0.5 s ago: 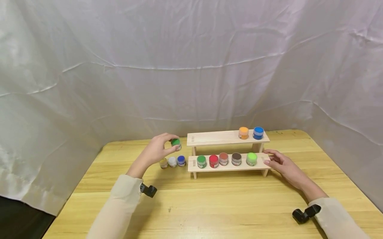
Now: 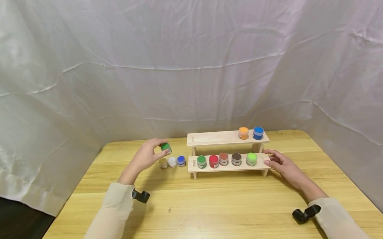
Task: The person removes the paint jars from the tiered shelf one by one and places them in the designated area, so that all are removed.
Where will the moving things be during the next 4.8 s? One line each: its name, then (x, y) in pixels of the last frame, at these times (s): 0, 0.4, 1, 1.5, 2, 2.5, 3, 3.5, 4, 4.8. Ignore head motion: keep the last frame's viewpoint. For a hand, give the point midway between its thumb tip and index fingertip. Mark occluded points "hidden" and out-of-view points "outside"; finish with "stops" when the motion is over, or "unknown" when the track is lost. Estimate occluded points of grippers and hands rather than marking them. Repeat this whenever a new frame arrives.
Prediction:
green paint jar: (166, 148) (159, 152) (151, 157) (152, 161) (153, 163) (154, 163) (156, 165) (156, 165) (156, 165) hidden
left hand: (170, 147) (162, 149) (153, 155) (154, 158) (156, 160) (157, 161) (156, 157) (161, 153) (175, 147) (207, 138)

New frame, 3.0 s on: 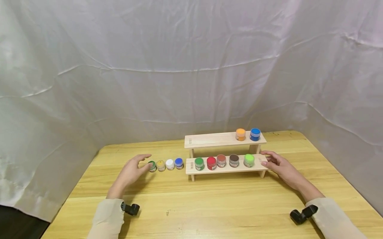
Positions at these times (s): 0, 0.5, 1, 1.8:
left hand: (153, 159) (158, 156) (172, 149) (205, 140)

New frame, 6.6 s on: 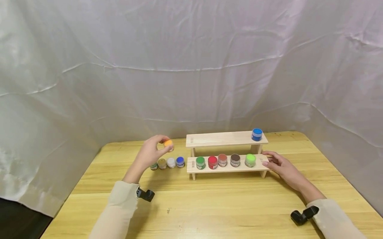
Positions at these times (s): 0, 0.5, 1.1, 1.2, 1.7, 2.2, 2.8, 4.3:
orange paint jar: (169, 145) (157, 149) (147, 153) (146, 154) (142, 157) (142, 162) (144, 165) hidden
left hand: (173, 143) (161, 146) (150, 150) (149, 151) (145, 154) (145, 158) (147, 161) (162, 153)

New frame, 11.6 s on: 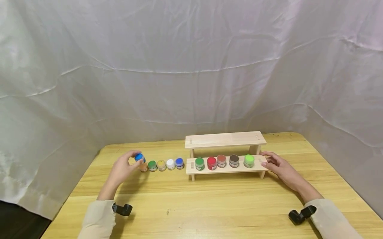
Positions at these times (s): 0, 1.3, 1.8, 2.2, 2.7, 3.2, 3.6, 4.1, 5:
light blue paint jar: (140, 159) (133, 166) stops
green paint jar: (199, 163) (199, 163) (199, 163) (199, 163) (199, 163) (199, 163) (199, 163) (200, 163) (190, 165)
left hand: (143, 156) (137, 162) (137, 159) (152, 159) (175, 163) (190, 163) (200, 162) (204, 161) (195, 163)

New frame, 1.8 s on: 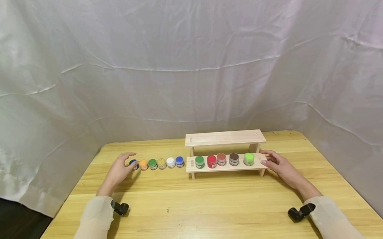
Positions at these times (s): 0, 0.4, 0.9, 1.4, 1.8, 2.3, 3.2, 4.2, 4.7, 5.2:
green paint jar: (199, 161) (199, 161) (199, 161) (199, 161) (199, 161) (200, 161) (190, 163) (178, 169) (180, 175) (181, 176)
left hand: (138, 157) (152, 157) (175, 162) (190, 161) (200, 160) (204, 159) (195, 161) (183, 168) (184, 174) (186, 168)

